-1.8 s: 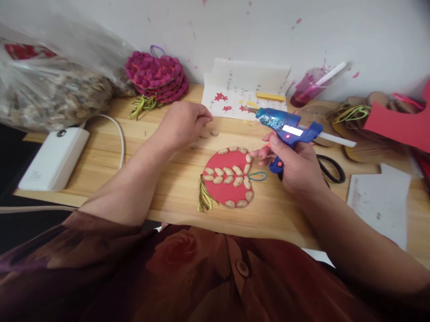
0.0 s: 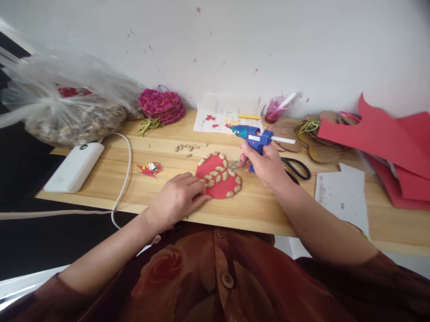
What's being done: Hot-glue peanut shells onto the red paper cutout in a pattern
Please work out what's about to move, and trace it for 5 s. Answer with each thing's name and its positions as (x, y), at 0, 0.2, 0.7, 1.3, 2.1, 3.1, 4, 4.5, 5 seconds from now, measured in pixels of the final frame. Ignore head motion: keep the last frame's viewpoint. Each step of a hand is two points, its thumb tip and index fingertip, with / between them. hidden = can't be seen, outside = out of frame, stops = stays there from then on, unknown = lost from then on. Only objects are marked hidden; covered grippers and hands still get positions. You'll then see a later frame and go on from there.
blue hot glue gun: (253, 137) (261, 133) (261, 133) (260, 133) (262, 132) (264, 130) (270, 136) (262, 139) (262, 140)
red paper cutout with peanut shells and tassel: (219, 175) (221, 168) (222, 161) stops
peanut shell: hidden hidden hidden hidden hidden hidden (215, 117) (219, 124) (220, 126)
left hand: (209, 195)/(202, 197) (221, 189)/(213, 192) (231, 185)/(230, 190) (203, 141)/(204, 144) (205, 140)/(206, 143) (208, 142)/(206, 144) (215, 116)/(211, 124) (219, 122)/(218, 125) (218, 124)/(219, 126)
right hand: (240, 142)/(243, 150) (246, 138)/(248, 146) (248, 138)/(250, 144) (247, 137)/(249, 144) (249, 136)/(250, 143) (251, 133)/(251, 141) (256, 144)/(251, 153) (250, 146)/(248, 154) (249, 149)/(246, 155)

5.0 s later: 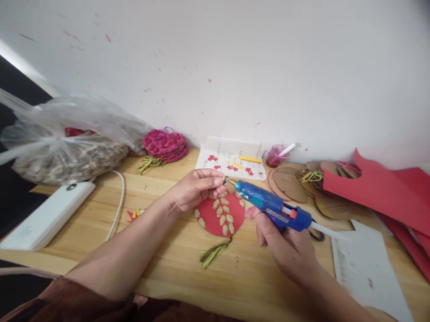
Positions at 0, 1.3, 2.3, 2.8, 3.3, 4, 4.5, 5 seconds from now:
right hand: (257, 213)/(253, 219) (259, 213)/(256, 223) (259, 212)/(263, 227) (260, 213)/(264, 228) (260, 212)/(265, 229) (256, 215)/(257, 226) (253, 219)/(254, 228) (252, 219)/(255, 229)

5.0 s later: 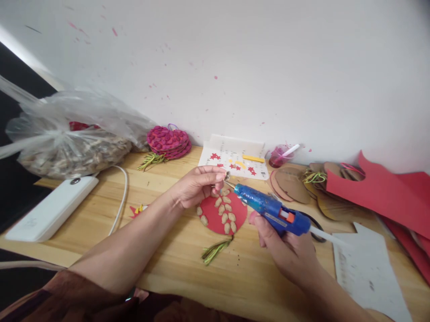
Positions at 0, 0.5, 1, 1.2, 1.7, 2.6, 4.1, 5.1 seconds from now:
blue hot glue gun: (271, 208) (272, 208) (273, 208) (273, 208) (273, 207) (276, 196) (282, 184) (272, 188)
peanut shell: (227, 175) (227, 175) (226, 175) (226, 175) (226, 175) (225, 175) (234, 203) hidden
left hand: (225, 176)/(224, 175) (225, 175)/(224, 175) (225, 176)/(223, 175) (224, 175)/(223, 176) (224, 175)/(220, 178) (223, 176)/(220, 177) (231, 202)/(231, 203) (240, 199)/(233, 201)
right hand: (256, 218)/(259, 228) (257, 218)/(262, 229) (258, 217)/(261, 227) (258, 217)/(263, 228) (257, 216)/(262, 227) (262, 203)/(257, 208) (273, 181)/(265, 191) (264, 185)/(257, 199)

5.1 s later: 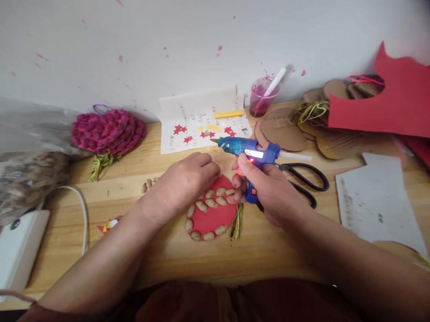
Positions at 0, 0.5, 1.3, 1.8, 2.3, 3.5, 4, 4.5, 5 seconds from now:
left hand: (217, 177)/(210, 181) (217, 178)/(214, 180) (217, 178)/(214, 179) (216, 177)/(215, 179) (209, 168)/(215, 170) (215, 172)/(218, 175) (214, 173)/(219, 176) (208, 174)/(218, 166) (211, 185)/(223, 174)

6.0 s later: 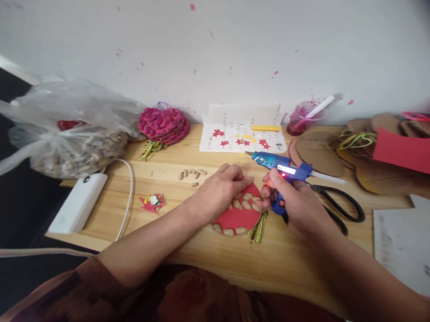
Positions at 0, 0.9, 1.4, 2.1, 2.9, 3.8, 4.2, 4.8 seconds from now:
blue hot glue gun: (282, 167) (285, 172) (283, 175) (287, 177) (290, 170) (303, 162) (299, 162) (295, 162)
red paper cutout with peanut shells and tassel: (238, 207) (238, 207) (229, 206) (228, 193) (235, 193) (239, 192) stops
peanut shell: hidden (247, 195) (247, 201) (249, 210) (245, 218) (256, 212) stops
left hand: (248, 187)/(253, 183) (200, 191)/(208, 169) (239, 249)/(227, 188) (212, 231)/(220, 223) (222, 240)/(224, 238) (178, 162)/(191, 157) (199, 169)/(201, 169) (200, 171)/(205, 172)
right hand: (269, 169)/(266, 183) (272, 176)/(268, 186) (271, 178)/(265, 187) (271, 180)/(269, 186) (274, 171)/(270, 181) (283, 164)/(280, 173) (284, 164)/(278, 174) (281, 163)/(277, 174)

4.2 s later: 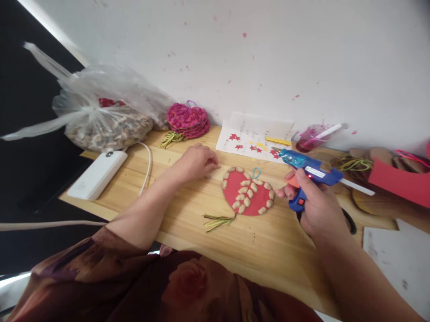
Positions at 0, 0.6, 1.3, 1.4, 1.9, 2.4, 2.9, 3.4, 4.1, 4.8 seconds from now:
peanut shell: (262, 210) (262, 210) (262, 210) (262, 210) (262, 210) (262, 210) (262, 210) (262, 210) (262, 210) (256, 178)
peanut shell: hidden hidden (216, 170) (217, 170) (216, 172) (217, 173) (252, 214) (256, 213) (253, 213) (253, 213)
left hand: (215, 164)/(215, 165) (216, 166)/(219, 168) (215, 169)/(212, 169) (215, 170)/(212, 169) (213, 166)/(212, 166) (214, 170)/(212, 172) (250, 212)/(245, 215) (255, 210)/(245, 213) (230, 190)/(234, 188) (250, 208)/(257, 208)

